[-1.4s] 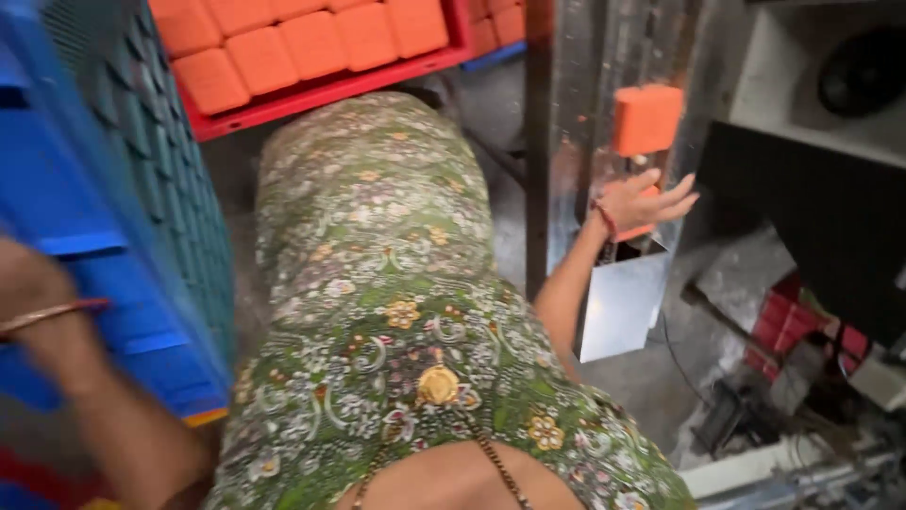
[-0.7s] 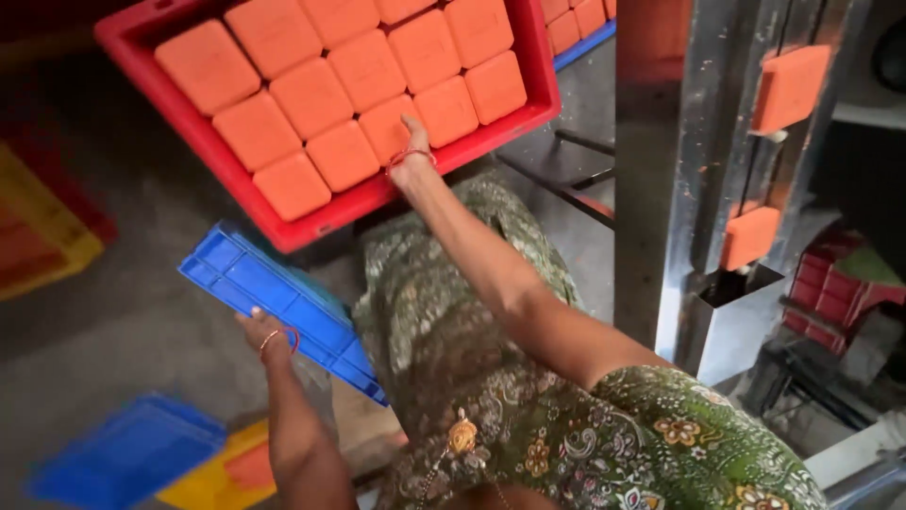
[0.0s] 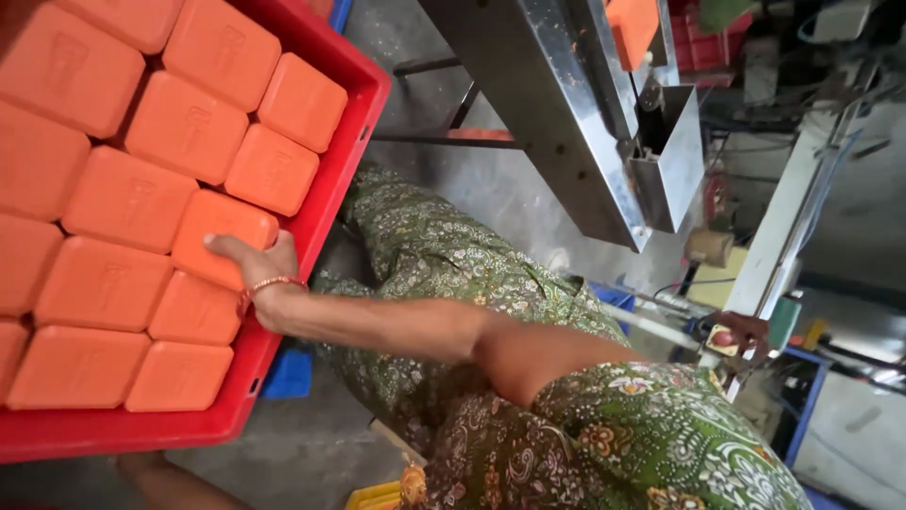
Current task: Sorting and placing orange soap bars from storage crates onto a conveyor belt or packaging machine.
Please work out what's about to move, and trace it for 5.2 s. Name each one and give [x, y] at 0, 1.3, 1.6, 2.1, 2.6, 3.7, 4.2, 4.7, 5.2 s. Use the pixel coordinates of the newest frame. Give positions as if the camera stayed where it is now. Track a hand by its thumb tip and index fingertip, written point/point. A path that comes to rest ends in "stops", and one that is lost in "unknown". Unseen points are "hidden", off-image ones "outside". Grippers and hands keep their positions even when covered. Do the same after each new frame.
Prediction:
blue plastic crate: [287, 374] [212, 368] stops
stack of orange soap bars: [224, 238] [610, 127] [665, 112] [633, 134] [592, 138] hidden hidden hidden hidden
stack of orange soap bars: [272, 170] [272, 170] [272, 170] [272, 170] [272, 170] [398, 197] [576, 116] [517, 100] [568, 133]
orange soap bar: [78, 368] [78, 368] [117, 412] [83, 373] [129, 401] outside outside outside outside
left hand: [118, 368]/[105, 370] [161, 391]/[129, 385] [200, 373]/[167, 398] [164, 388]/[152, 453] [137, 371]/[118, 437] [99, 313]/[15, 331] [88, 321]/outside [70, 301]/outside [52, 297]/outside
right hand: [210, 236]/[228, 232] [610, 125]/[644, 117] [642, 118]/[683, 102] [627, 133]/[654, 128] [327, 241]/[327, 250] [402, 204]/[411, 190] [584, 124]/[587, 111] [498, 89]/[543, 71] [542, 128]/[578, 115]

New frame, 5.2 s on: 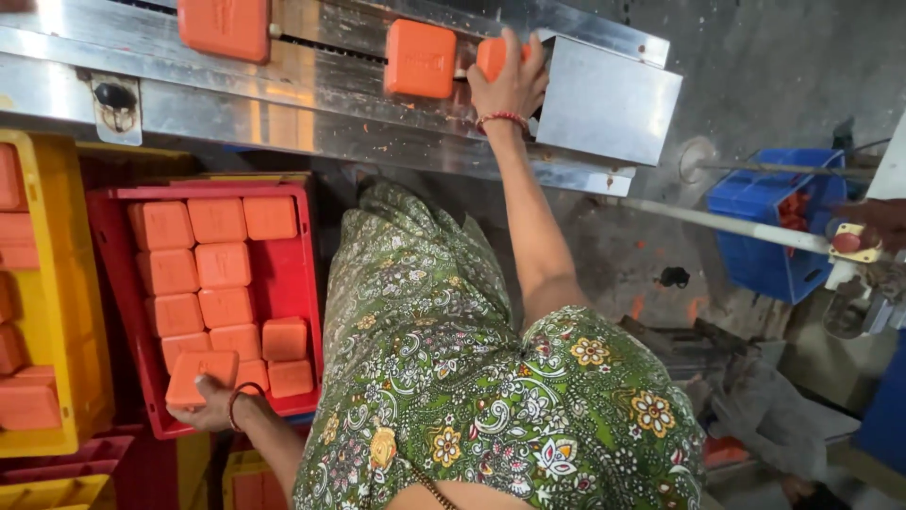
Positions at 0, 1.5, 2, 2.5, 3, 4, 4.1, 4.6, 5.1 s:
orange soap bar: [201, 380] [230, 390] [229, 392] [226, 383] [213, 347] [212, 343] [216, 339] [303, 211] [542, 42]
stack of orange soap bars: [222, 265] [204, 266] [185, 278] [247, 227] [407, 46] [422, 33] [410, 29] [432, 19] [432, 19]
left hand: [199, 377]/[165, 401] [258, 380]/[232, 398] [261, 385]/[251, 389] [241, 384]/[228, 385] [225, 358]/[209, 356] [223, 356]/[204, 355] [226, 351]/[207, 349] [305, 242]/[284, 221] [313, 295]/[298, 300]
right hand: [474, 71]/[506, 29] [191, 266]/[242, 258] [182, 274]/[215, 265] [264, 233]/[272, 180] [412, 43]/[426, 19] [407, 49]/outside [403, 44]/outside [321, 213]/[318, 166] [563, 35]/[589, 3]

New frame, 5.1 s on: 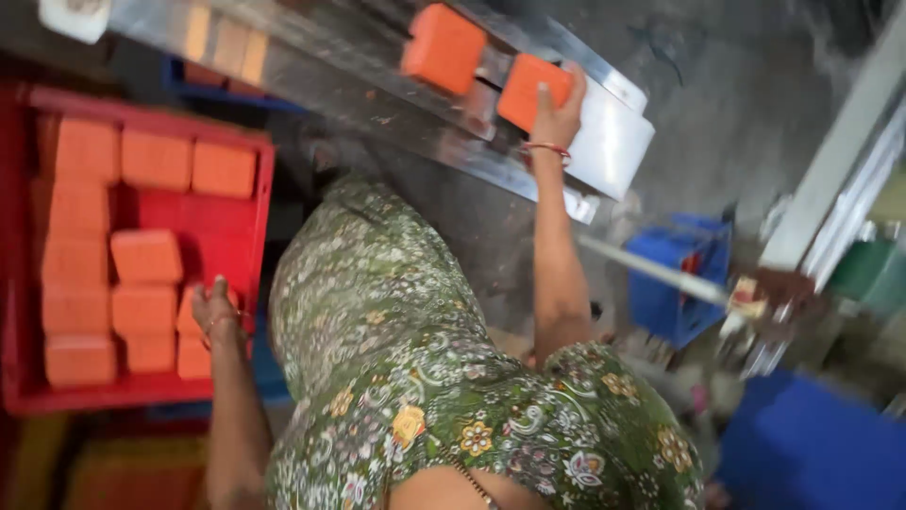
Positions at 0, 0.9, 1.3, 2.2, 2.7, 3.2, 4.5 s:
orange soap bar: [535, 93] [351, 114] [351, 114] hidden hidden hidden hidden
stack of orange soap bars: [146, 256] [146, 256] [164, 244] [380, 143] [466, 65] [490, 95] [511, 114]
orange soap bar: [144, 307] [144, 307] [141, 304] [126, 310] [99, 321] [123, 325] [397, 192]
left hand: [222, 269]/[202, 270] [188, 290]/[176, 332] [155, 309]/[159, 316] [144, 315]/[136, 314] [110, 333]/[113, 347] [128, 335]/[127, 340] [376, 224]/[364, 189]
right hand: [544, 83]/[573, 64] [292, 185]/[284, 181] [143, 226]/[161, 226] [393, 152]/[410, 123] [489, 63]/[492, 45] [503, 91]/[519, 67] [418, 189]/[417, 142]

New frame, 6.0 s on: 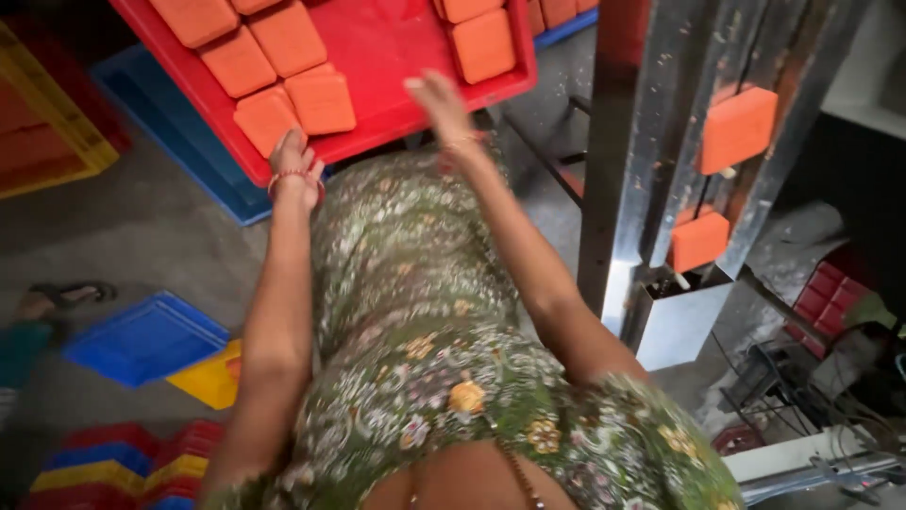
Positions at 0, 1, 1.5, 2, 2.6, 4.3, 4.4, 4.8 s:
stack of orange soap bars: [321, 102] [465, 98] [717, 244] [689, 227] [735, 269] hidden hidden hidden
stack of orange soap bars: [269, 122] [240, 141] [238, 143] [239, 177] [256, 166] [714, 294] [719, 305] [712, 247]
left hand: [296, 130]/[293, 130] [256, 137]/[205, 143] [244, 131]/[199, 144] [240, 148]/[251, 152] [256, 154]/[257, 152] unknown
right hand: [418, 88]/[433, 76] [470, 121]/[502, 89] [742, 257]/[734, 246] [708, 228]/[735, 239] [749, 264]/[770, 276] [723, 309]/[721, 292] [731, 316]/[725, 305] [737, 268]/[722, 245]

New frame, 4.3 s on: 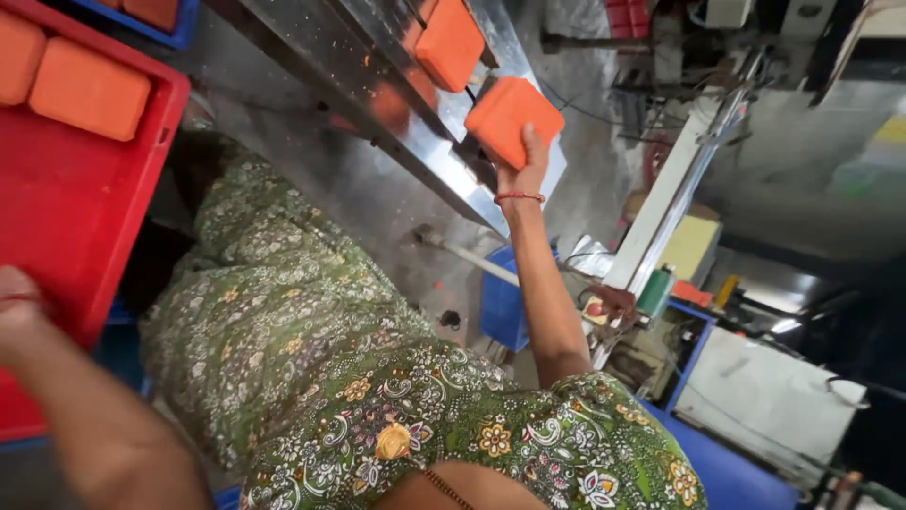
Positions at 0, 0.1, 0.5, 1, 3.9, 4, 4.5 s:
stack of orange soap bars: [514, 122] [530, 125] [490, 83] [463, 53] hidden hidden hidden
orange soap bar: hidden hidden hidden [4, 261] [438, 3] outside outside
orange soap bar: hidden hidden hidden hidden outside outside [257, 103]
right hand: [528, 128]/[523, 114] [543, 126]/[538, 119] [519, 85]/[500, 72] [450, 48]/[515, 27] [461, 12]/outside [431, 30]/outside [262, 109]/[273, 68]

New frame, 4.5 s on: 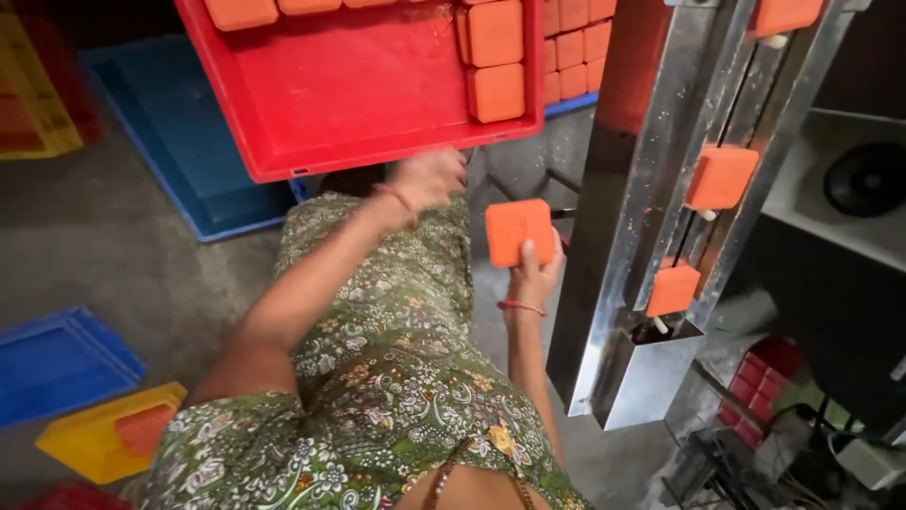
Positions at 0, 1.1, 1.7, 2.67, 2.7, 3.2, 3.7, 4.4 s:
orange soap bar: [520, 232] [587, 265] [594, 262] [633, 218] [633, 218] hidden hidden hidden
stack of orange soap bars: hidden [226, 51] [367, 150] [525, 269] [532, 273] [586, 299] [610, 269] [597, 289]
stack of orange soap bars: [497, 92] [497, 92] [497, 92] [497, 92] [497, 92] [419, 81] [440, 110] [504, 138]
left hand: [430, 153]/[445, 154] [214, 59]/[215, 54] [357, 160]/[353, 117] [424, 114]/[419, 106] [414, 102]/[407, 97] [380, 62]/[356, 52] [388, 93]/[364, 91] [370, 142]/[373, 128]
right hand: [528, 244]/[548, 229] [602, 280]/[616, 278] [613, 280]/[624, 278] [542, 285]/[544, 259] [551, 292]/[549, 267] [608, 320]/[603, 304] [623, 285]/[627, 277] [624, 305]/[620, 297]

